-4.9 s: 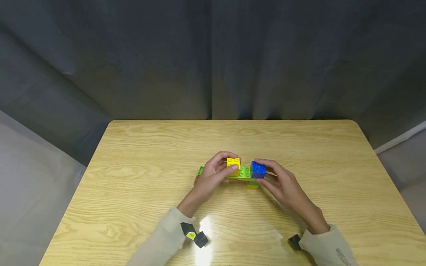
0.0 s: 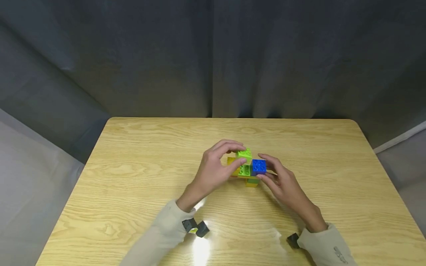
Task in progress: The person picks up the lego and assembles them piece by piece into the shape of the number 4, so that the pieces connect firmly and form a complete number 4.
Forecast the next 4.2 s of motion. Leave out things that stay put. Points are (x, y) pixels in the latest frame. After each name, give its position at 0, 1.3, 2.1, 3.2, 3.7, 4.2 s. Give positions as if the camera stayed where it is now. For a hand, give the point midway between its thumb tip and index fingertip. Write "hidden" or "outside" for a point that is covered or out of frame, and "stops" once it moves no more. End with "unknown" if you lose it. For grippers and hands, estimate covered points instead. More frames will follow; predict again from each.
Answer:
lime green lego brick: (245, 155) (262, 165) stops
brown lego brick: hidden (200, 180) (200, 180) (200, 180) (201, 174) (218, 159)
left hand: (250, 155) (268, 166) (266, 164) (210, 176) (209, 175) (225, 158)

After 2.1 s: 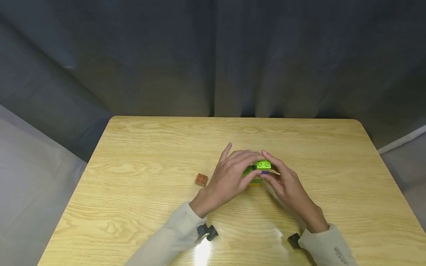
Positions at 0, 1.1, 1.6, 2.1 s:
brown lego brick: (201, 180) (201, 179) (202, 174) (219, 159)
left hand: (267, 164) (211, 176) (210, 175) (226, 158)

